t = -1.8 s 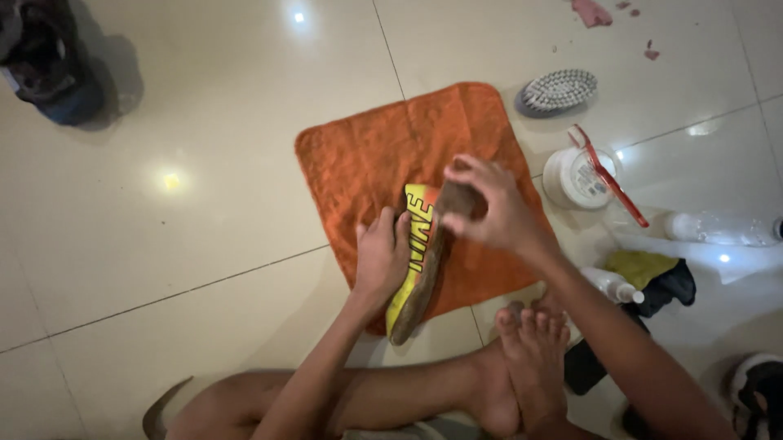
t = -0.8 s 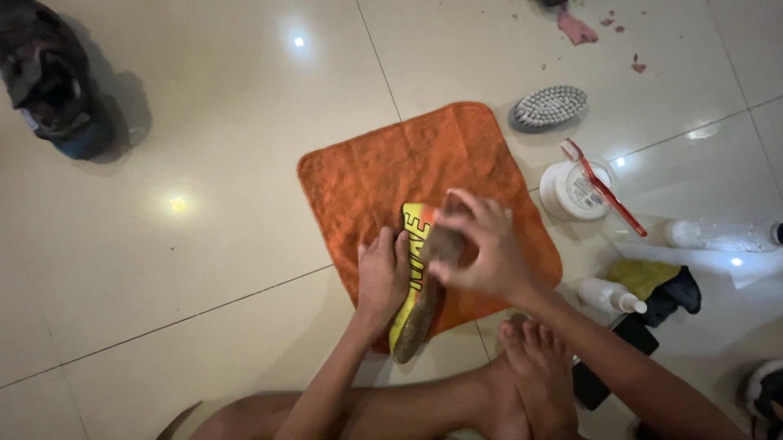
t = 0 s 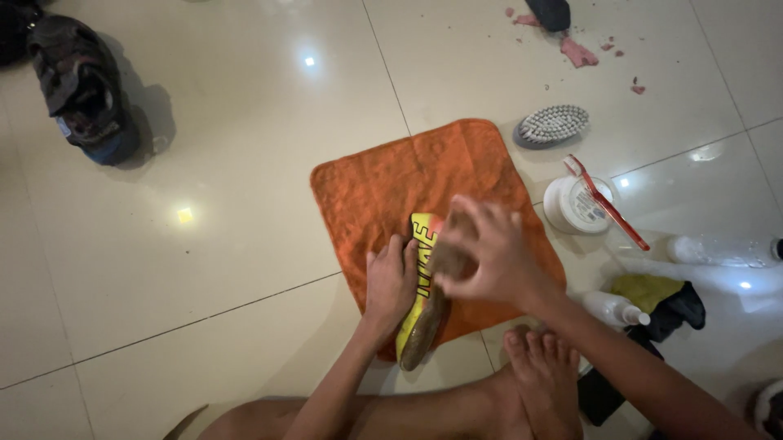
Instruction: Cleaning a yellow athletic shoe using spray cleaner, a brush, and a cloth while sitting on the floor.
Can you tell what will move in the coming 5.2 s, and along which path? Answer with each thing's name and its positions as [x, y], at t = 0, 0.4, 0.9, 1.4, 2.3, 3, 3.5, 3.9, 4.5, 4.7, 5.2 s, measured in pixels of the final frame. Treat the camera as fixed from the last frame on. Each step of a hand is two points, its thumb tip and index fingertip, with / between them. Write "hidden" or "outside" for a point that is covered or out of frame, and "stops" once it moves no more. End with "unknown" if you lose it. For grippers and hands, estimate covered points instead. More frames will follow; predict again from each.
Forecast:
yellow Nike shoe: [423, 287] [423, 287] [422, 287] [423, 284] [411, 273] [409, 275] [411, 278] [415, 275] [413, 272] stops
rectangular wooden scrub brush: [453, 249] [447, 261] [447, 286] [440, 307] [431, 307] [438, 299] [447, 300] [450, 298] [438, 293] [424, 335] [419, 341]
left hand: [416, 244]/[412, 251] [418, 244]/[413, 249] [414, 244]/[410, 249] [411, 245]/[408, 255] [397, 235]/[401, 223] [384, 259]/[374, 235] [390, 277]/[392, 249] [396, 271]/[400, 247] [394, 264]/[392, 251] [386, 262]/[384, 250] [387, 263]/[386, 257]
right hand: [436, 281]/[435, 232] [432, 293]/[429, 248] [428, 318]/[424, 279] [427, 340]/[426, 293] [425, 350]/[416, 296] [432, 340]/[428, 287] [438, 338]/[438, 285] [440, 336]/[443, 281] [429, 334]/[440, 270] [415, 383]/[423, 313] [409, 382]/[416, 320]

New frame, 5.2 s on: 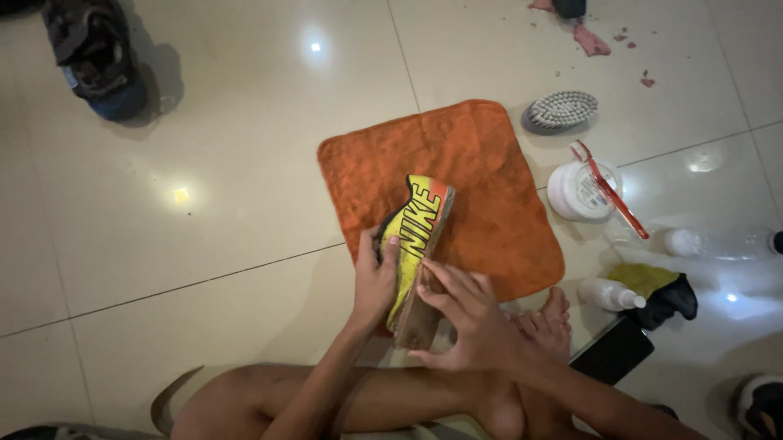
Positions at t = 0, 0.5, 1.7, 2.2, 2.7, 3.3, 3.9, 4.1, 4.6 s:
rectangular wooden scrub brush: [420, 313] [421, 309] [427, 289] [419, 304] [417, 320] [438, 269] [439, 270] [426, 296] [449, 254]
right hand: [408, 352]/[419, 292] [405, 354]/[416, 285] [414, 325]/[426, 263] [405, 345]/[417, 282] [401, 367]/[409, 297] [424, 308]/[440, 247] [420, 317]/[438, 253] [412, 342]/[421, 277] [440, 285]/[458, 231]

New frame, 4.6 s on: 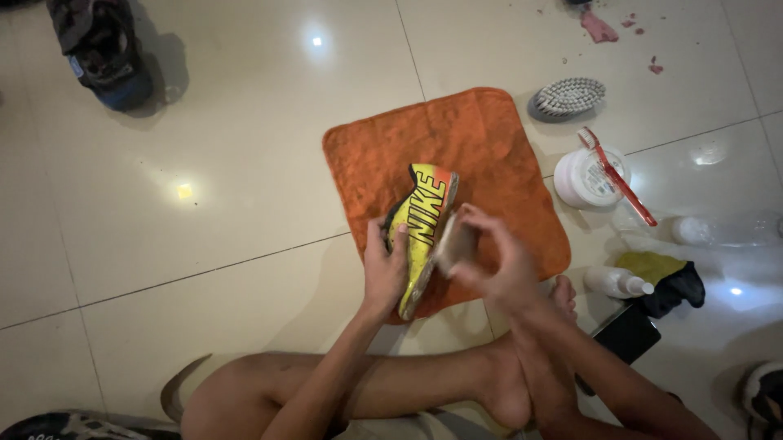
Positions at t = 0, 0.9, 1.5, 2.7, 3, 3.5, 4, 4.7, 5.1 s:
rectangular wooden scrub brush: [455, 242] [507, 213] stops
small white spray bottle: [617, 282] [617, 282] [603, 267] [586, 273] [559, 247] [522, 236] [529, 235] [539, 237] [543, 235]
right hand: [447, 272]/[465, 218] [636, 290]/[701, 277] [595, 285]/[653, 227] [577, 255]/[567, 219] [531, 258]/[540, 214] [516, 243]/[504, 207] [524, 239]/[512, 209] [532, 241]/[518, 207] [536, 241]/[524, 208]

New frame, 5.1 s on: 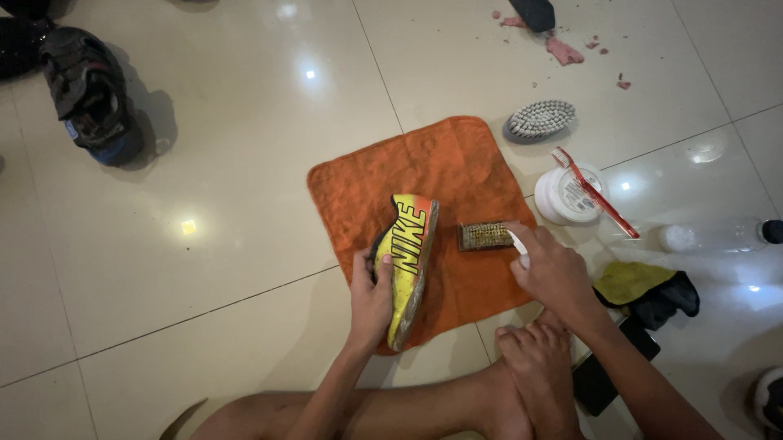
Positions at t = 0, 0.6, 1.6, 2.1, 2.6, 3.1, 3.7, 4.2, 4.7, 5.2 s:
rectangular wooden scrub brush: [488, 236] [488, 236] [488, 236] [488, 236] [488, 236] [488, 236] [432, 280] [421, 298] [416, 316] [413, 302]
small white spray bottle: [524, 257] [509, 266] [552, 258] [600, 282] [613, 287] stops
right hand: [522, 262]/[506, 229] [507, 269]/[496, 241] [535, 256]/[551, 226] [605, 260]/[627, 254] [603, 277]/[619, 259] [522, 251]/[502, 208] [445, 310]/[424, 282] [413, 343]/[396, 310] [403, 355]/[386, 350] [402, 334]/[399, 297]

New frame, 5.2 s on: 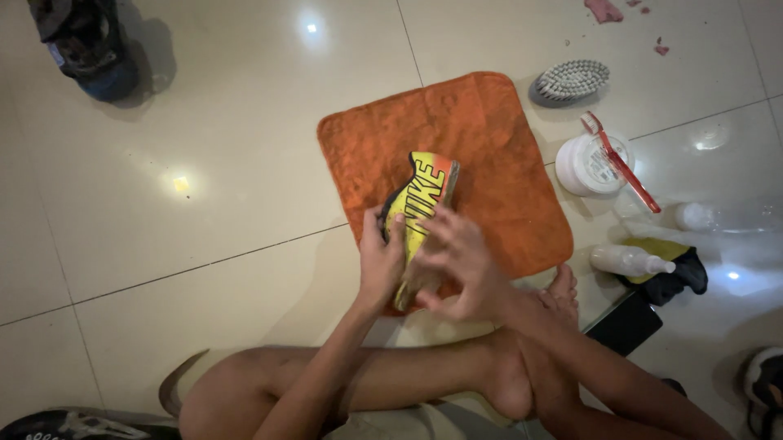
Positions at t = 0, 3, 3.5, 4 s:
rectangular wooden scrub brush: [427, 264] [432, 283] [411, 321] [424, 298]
left hand: [399, 216]/[393, 208] [403, 214]/[395, 202] [405, 216]/[395, 204] [411, 232]/[394, 225]
right hand: [414, 296]/[415, 258] [409, 307]/[409, 282] [400, 340]/[397, 327] [408, 330]/[401, 313]

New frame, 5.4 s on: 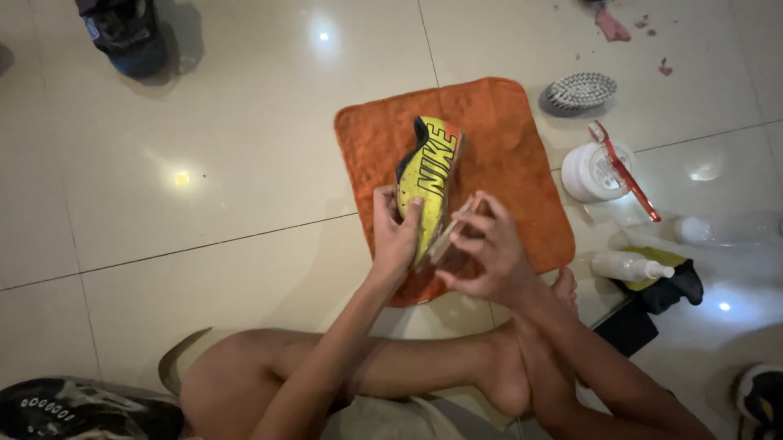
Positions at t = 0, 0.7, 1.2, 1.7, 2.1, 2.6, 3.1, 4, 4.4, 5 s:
rectangular wooden scrub brush: [456, 237] [438, 258] [444, 243] [441, 243] [434, 247] [430, 247] [435, 241] [454, 202] [452, 195] [476, 153]
right hand: [435, 272]/[451, 238] [447, 259]/[430, 247] [422, 283]/[425, 255] [417, 282]/[418, 256] [425, 280]/[418, 262] [412, 282]/[412, 257] [420, 282]/[414, 253] [435, 238]/[438, 204] [438, 236]/[441, 202] [459, 185]/[464, 156]

